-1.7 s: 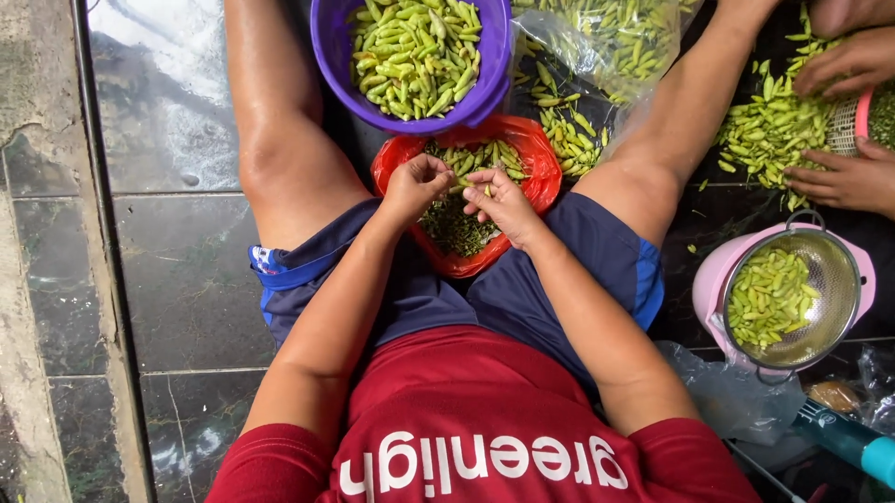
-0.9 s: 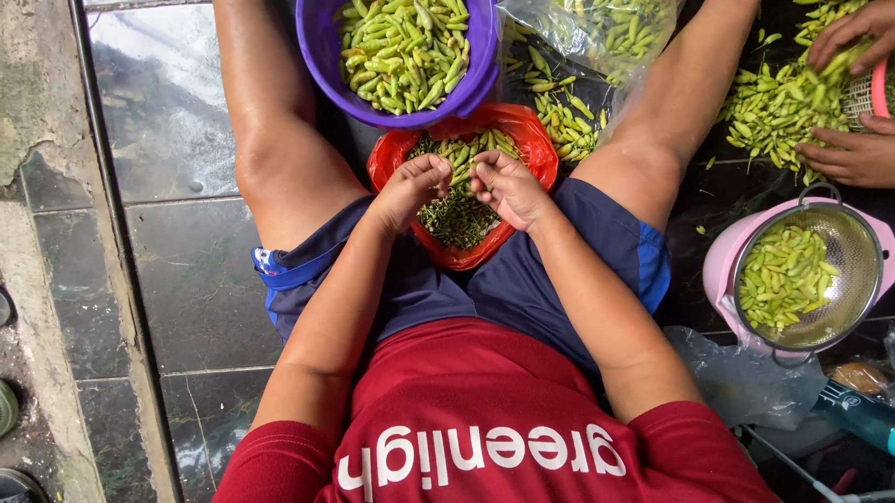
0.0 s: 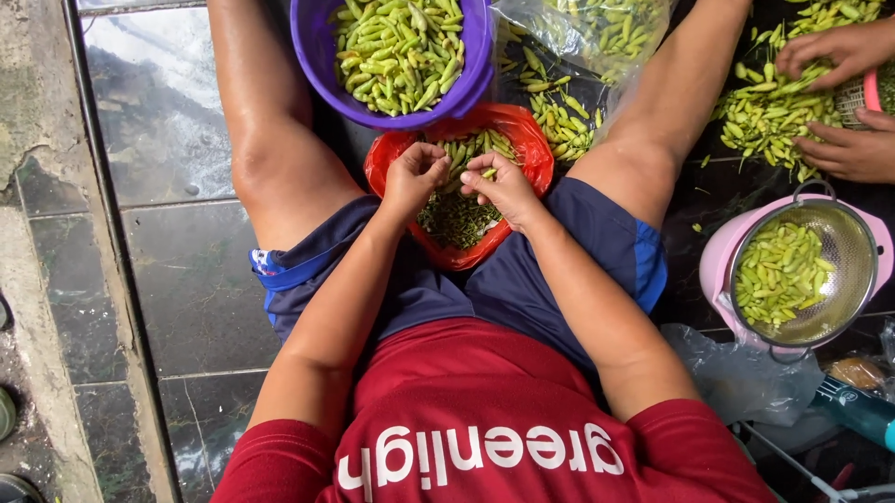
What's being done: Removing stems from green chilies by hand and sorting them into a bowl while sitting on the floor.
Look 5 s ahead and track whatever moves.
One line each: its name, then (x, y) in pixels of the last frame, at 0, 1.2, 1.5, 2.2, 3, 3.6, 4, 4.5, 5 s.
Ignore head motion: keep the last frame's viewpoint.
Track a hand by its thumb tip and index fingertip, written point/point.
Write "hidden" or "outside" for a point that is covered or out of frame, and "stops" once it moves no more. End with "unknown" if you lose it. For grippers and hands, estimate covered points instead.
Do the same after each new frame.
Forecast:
handful of green chilies: (488, 175) (478, 184) (489, 169) (476, 185) (477, 178) (482, 188) (474, 183) stops
left hand: (448, 162)/(443, 156) (441, 159)/(446, 167) (420, 173)/(413, 173) (438, 169)/(442, 175) (426, 166)/(427, 161) (440, 188)/(432, 178) (442, 168)/(440, 180) (448, 169)/(447, 181) (450, 170)/(447, 184)
right hand: (464, 177)/(470, 165) (475, 160)/(469, 163) (493, 146)/(493, 149) (457, 179)/(463, 174) (466, 178)/(461, 166) (470, 168)/(468, 163) (452, 189)/(455, 176) (465, 176)/(462, 171) (468, 173)/(465, 171)

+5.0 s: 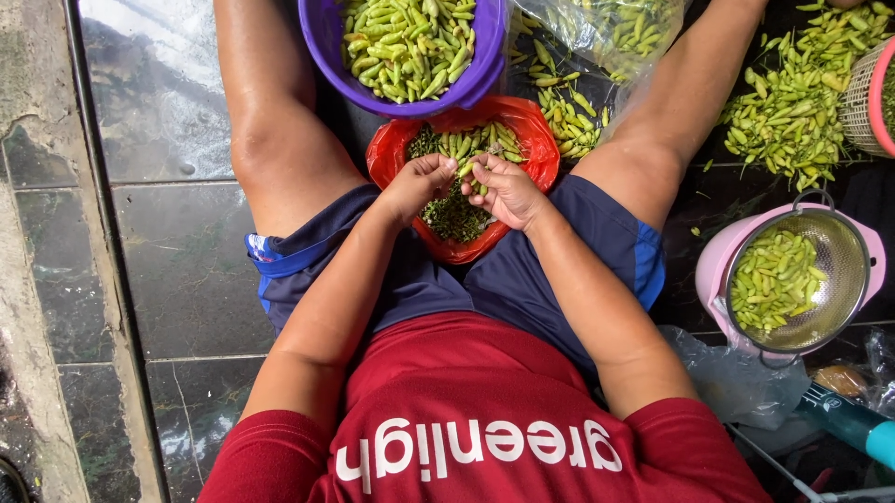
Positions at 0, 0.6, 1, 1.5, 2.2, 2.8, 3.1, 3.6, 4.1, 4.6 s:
handful of green chilies: (478, 180) (487, 176) (499, 166) (490, 176) (490, 171) (489, 168) (485, 171) (509, 156) (504, 165) (491, 169)
left hand: (457, 160)/(453, 174) (434, 162)/(429, 155) (451, 188)/(441, 183) (457, 172)/(459, 173) (457, 162)/(456, 167) (458, 160)/(456, 167) (457, 159)/(454, 166) (442, 163)/(438, 153) (443, 178)/(443, 169) (458, 164)/(456, 164)
right hand: (474, 164)/(471, 162) (484, 155)/(484, 155) (499, 138)/(497, 146) (480, 154)/(479, 153) (470, 160)/(474, 160) (467, 164)/(471, 159) (468, 160)/(470, 158) (512, 133)/(515, 135) (501, 142)/(500, 139) (468, 167)/(471, 159)

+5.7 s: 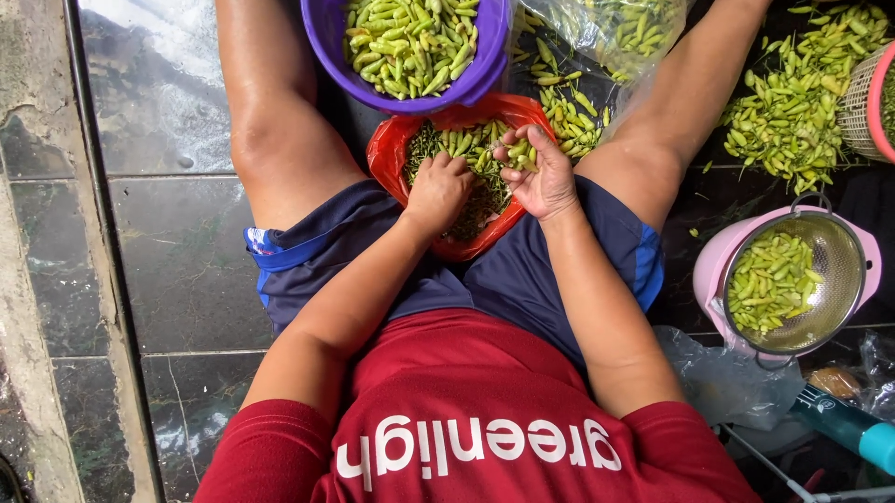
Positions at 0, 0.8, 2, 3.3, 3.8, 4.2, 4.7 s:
handful of green chilies: (520, 152) (489, 181) (502, 169) (516, 164) (501, 176) (496, 179) (497, 183)
left hand: (470, 184)/(467, 183) (462, 163)/(459, 169) (455, 192)/(443, 190) (460, 180)/(457, 182) (462, 174)/(459, 165) (465, 170)/(463, 170) (473, 167)/(474, 173)
right hand: (534, 127)/(524, 132) (466, 172)/(469, 162) (499, 145)/(500, 146) (521, 143)/(514, 137) (484, 151)/(486, 153) (481, 155)/(482, 156) (488, 151)/(485, 160)

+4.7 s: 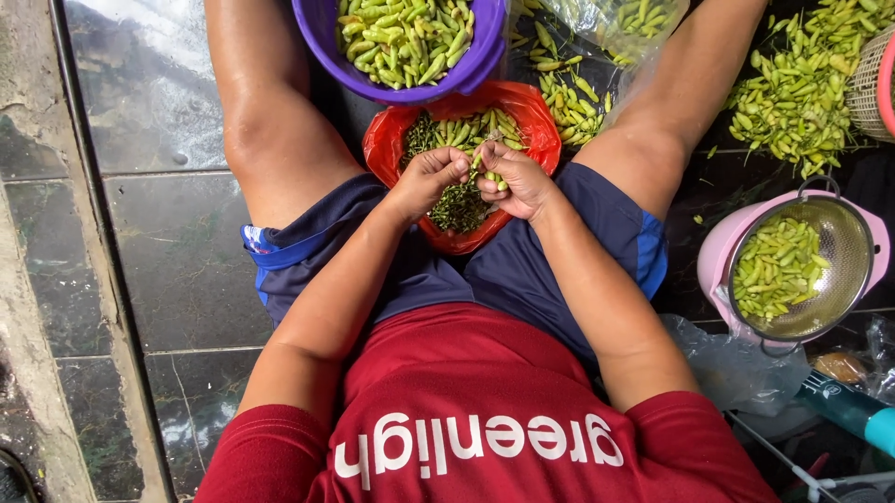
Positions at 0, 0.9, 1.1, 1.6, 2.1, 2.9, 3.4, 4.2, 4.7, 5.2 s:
handful of green chilies: (494, 176) (526, 146) (517, 155) (494, 174) (492, 172) (492, 171) (491, 117) hidden hidden hidden
left hand: (469, 161)/(469, 167) (477, 183)/(477, 167) (478, 171)/(476, 166) (470, 153)/(460, 146) (472, 171)/(471, 169) (468, 162)/(467, 163) (452, 179)/(451, 172) (453, 153)/(444, 141) (450, 157)/(440, 149) (459, 157)/(458, 145)
right hand: (484, 144)/(480, 154) (531, 108)/(524, 129) (510, 119)/(511, 130) (470, 163)/(476, 158) (469, 160)/(473, 153) (484, 140)/(480, 151) (486, 76)/(480, 96) (507, 139)/(505, 128) (493, 149)/(486, 131) (467, 143)/(468, 135)

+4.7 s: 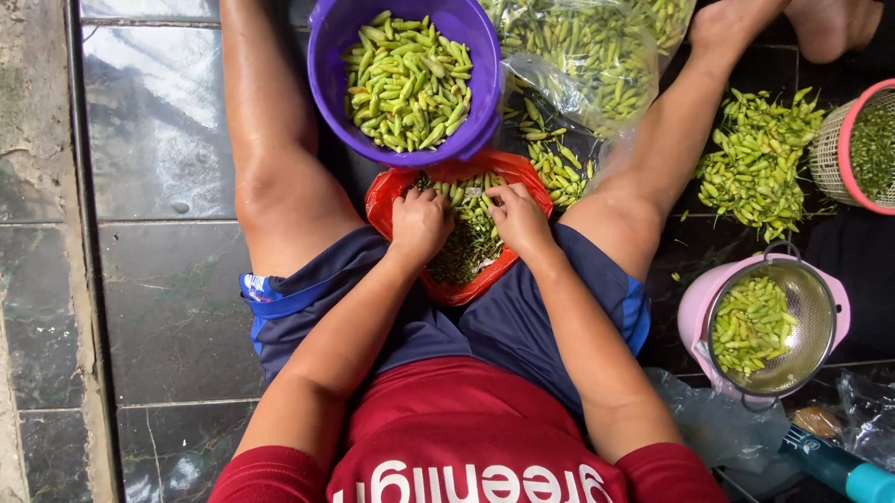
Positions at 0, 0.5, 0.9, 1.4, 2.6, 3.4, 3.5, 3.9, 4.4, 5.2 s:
handful of green chilies: hidden hidden (468, 213) hidden (470, 199) (490, 192) (493, 190) (488, 198) (482, 195) (472, 206)
left hand: (452, 218)/(442, 211) (461, 221)/(460, 209) (459, 209)/(459, 216) (445, 194)/(442, 195) (457, 195)/(446, 181) (456, 251)/(452, 243) (445, 225)/(435, 223) (432, 202)/(434, 193) (440, 203)/(437, 199) (446, 197)/(445, 202)
right hand: (492, 212)/(487, 195) (469, 207)/(469, 199) (466, 227)/(474, 205) (490, 200)/(478, 183) (464, 197)/(460, 186) (488, 176)/(483, 173) (494, 173)/(488, 169) (484, 182)/(480, 174) (469, 198)/(468, 186) (454, 211)/(452, 199)

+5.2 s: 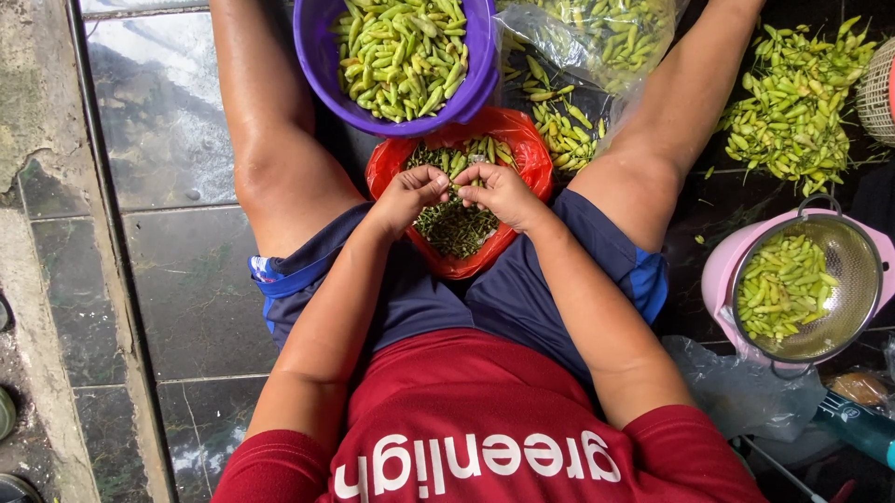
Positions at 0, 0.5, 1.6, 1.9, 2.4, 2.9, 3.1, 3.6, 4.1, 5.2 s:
handful of green chilies: (475, 186) (476, 201) (477, 193) (491, 178) (497, 183) (482, 185) (481, 186) (498, 180) (507, 165) (509, 162)
left hand: (448, 178)/(448, 183) (436, 177)/(436, 178) (459, 175)/(463, 177) (458, 187)/(456, 183) (456, 186)/(451, 179) (449, 172)/(445, 183) (452, 172)/(447, 185) (443, 193)/(443, 182) (451, 189)/(446, 182) (461, 166)/(461, 157)
right hand: (458, 192)/(455, 180) (464, 213)/(458, 204) (474, 153)/(459, 173) (489, 146)/(481, 157) (486, 159)/(488, 161) (456, 193)/(460, 179) (460, 193)/(461, 181) (487, 168)/(483, 165) (509, 144)/(502, 145) (518, 141)/(509, 139)

